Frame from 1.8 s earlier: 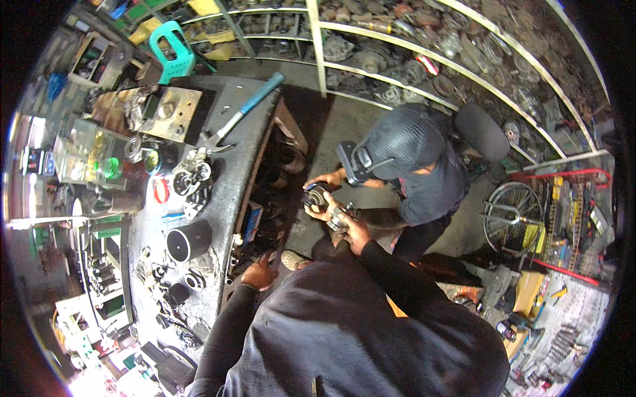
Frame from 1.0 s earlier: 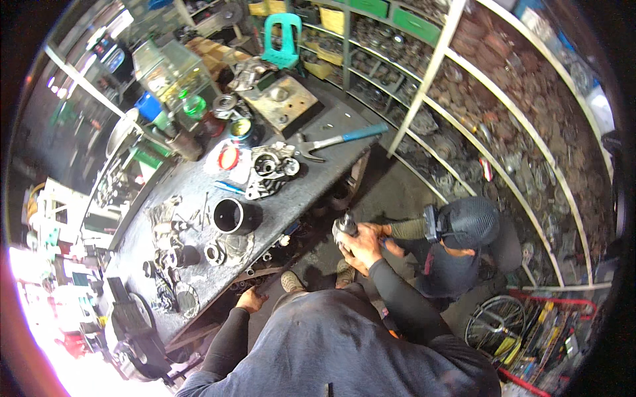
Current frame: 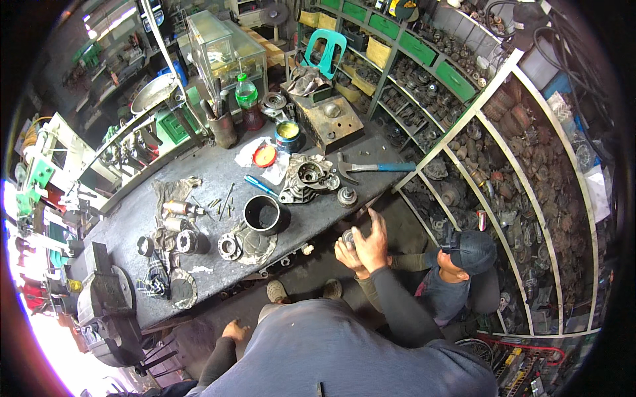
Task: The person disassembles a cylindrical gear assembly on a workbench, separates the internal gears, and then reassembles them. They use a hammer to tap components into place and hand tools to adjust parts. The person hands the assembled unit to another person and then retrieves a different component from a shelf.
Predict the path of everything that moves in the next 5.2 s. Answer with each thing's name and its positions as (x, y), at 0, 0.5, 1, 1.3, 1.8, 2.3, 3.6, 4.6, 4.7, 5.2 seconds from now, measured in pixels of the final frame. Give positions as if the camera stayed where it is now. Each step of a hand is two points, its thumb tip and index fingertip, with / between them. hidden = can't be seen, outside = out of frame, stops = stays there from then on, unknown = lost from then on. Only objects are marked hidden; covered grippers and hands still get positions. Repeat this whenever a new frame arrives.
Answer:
dark plaid rag: (155, 279) (155, 279) (155, 279) (155, 279) (155, 279) (155, 279) (155, 279) (154, 286) (159, 273) (44, 293)
left hand: (250, 328)/(239, 321) (293, 224)/(300, 194) (285, 157)/(298, 126) (276, 174)/(308, 151) (241, 307)/(239, 301) (233, 347)/(226, 341) (218, 390)/(215, 388) outside outside outside
right hand: (354, 228)/(370, 209) (357, 262)/(357, 251) (357, 269)/(354, 260) (344, 271)/(345, 264) (309, 285)/(317, 278) (289, 303)/(294, 293) (287, 303)/(302, 279) (179, 284)/(173, 263) (177, 257)/(179, 248) (40, 280)/(40, 267)

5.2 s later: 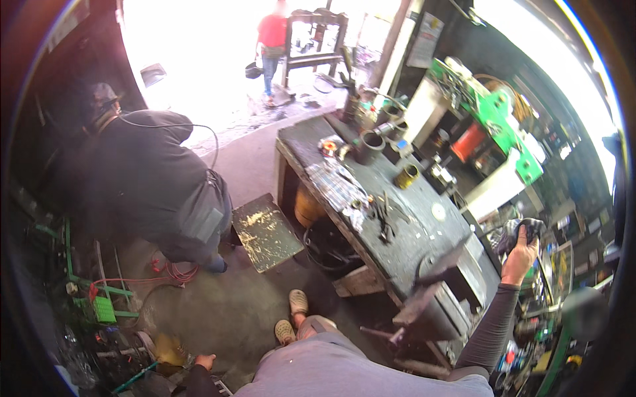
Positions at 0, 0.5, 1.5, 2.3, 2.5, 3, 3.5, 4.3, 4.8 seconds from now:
dark plaid rag: (517, 235) (348, 197) (459, 385) outside outside (424, 393) outside outside outside
left hand: (219, 356)/(212, 357) (249, 283)/(248, 276) (455, 377)/(444, 381) outside outside outside/(416, 387) outside/(419, 394) outside outside
right hand: (522, 227)/(524, 223) (339, 193)/(338, 198) outside/(436, 396) outside outside outside outside outside outside

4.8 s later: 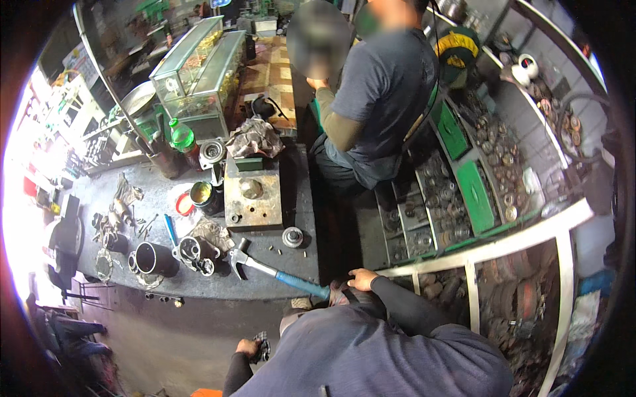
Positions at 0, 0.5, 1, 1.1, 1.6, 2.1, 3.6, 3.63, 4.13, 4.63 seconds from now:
dark plaid rag: (260, 347) (310, 357) (338, 332) (334, 308) (339, 160) (319, 98) (288, 49) (291, 47) (299, 46) (333, 29)
left hand: (262, 339)/(255, 345) (305, 354)/(302, 356) (341, 323)/(335, 334) (334, 292)/(329, 305) (338, 151)/(331, 163) (313, 102)/(311, 97) (285, 51)/(283, 49) (287, 47)/(285, 46) (300, 44)/(297, 46) (333, 28)/(334, 28)
right hand: (347, 284)/(350, 273) (359, 232)/(357, 226) (380, 216)/(383, 213) (383, 218)/(385, 216) (382, 201)/(386, 202) (379, 151)/(380, 155) (341, 78)/(346, 83) (342, 76)/(347, 81) (339, 79)/(342, 85) (344, 59)/(344, 64)

